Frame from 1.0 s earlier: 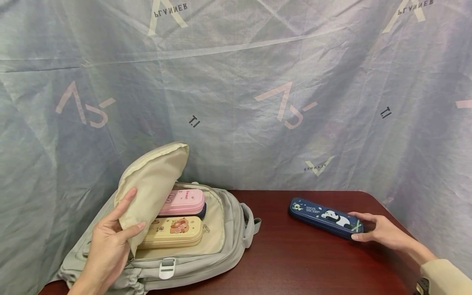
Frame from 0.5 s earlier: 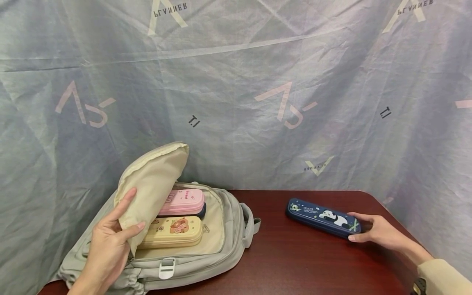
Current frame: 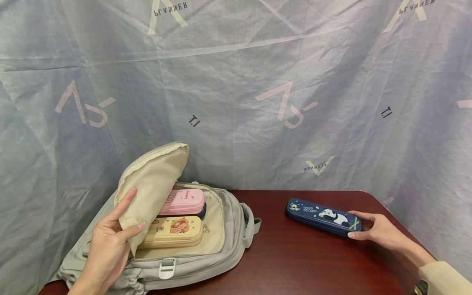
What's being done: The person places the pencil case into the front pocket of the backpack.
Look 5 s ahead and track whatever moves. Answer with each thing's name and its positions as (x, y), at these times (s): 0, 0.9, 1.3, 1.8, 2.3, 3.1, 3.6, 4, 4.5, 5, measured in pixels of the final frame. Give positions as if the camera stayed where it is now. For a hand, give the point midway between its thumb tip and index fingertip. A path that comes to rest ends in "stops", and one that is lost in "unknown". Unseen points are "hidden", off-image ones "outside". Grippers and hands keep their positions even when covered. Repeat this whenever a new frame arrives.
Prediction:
navy panda pencil case: (323, 218) (321, 219) (318, 217) (314, 216) (308, 214) (270, 219) (247, 220) (230, 223) (214, 222) (198, 222)
right hand: (351, 223) (349, 222) (346, 219) (343, 218) (337, 216) (301, 218) (276, 219) (259, 221) (243, 219) (227, 220)

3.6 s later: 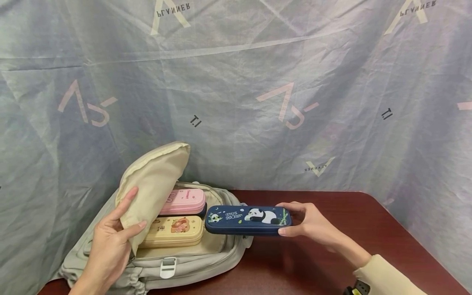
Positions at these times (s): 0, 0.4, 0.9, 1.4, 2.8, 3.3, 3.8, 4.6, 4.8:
navy panda pencil case: (248, 220) (231, 223) (215, 222) (199, 222) (181, 220) (180, 220) (178, 220) stops
right hand: (277, 220) (260, 221) (244, 219) (228, 220) (201, 218) (199, 219) (197, 218) stops

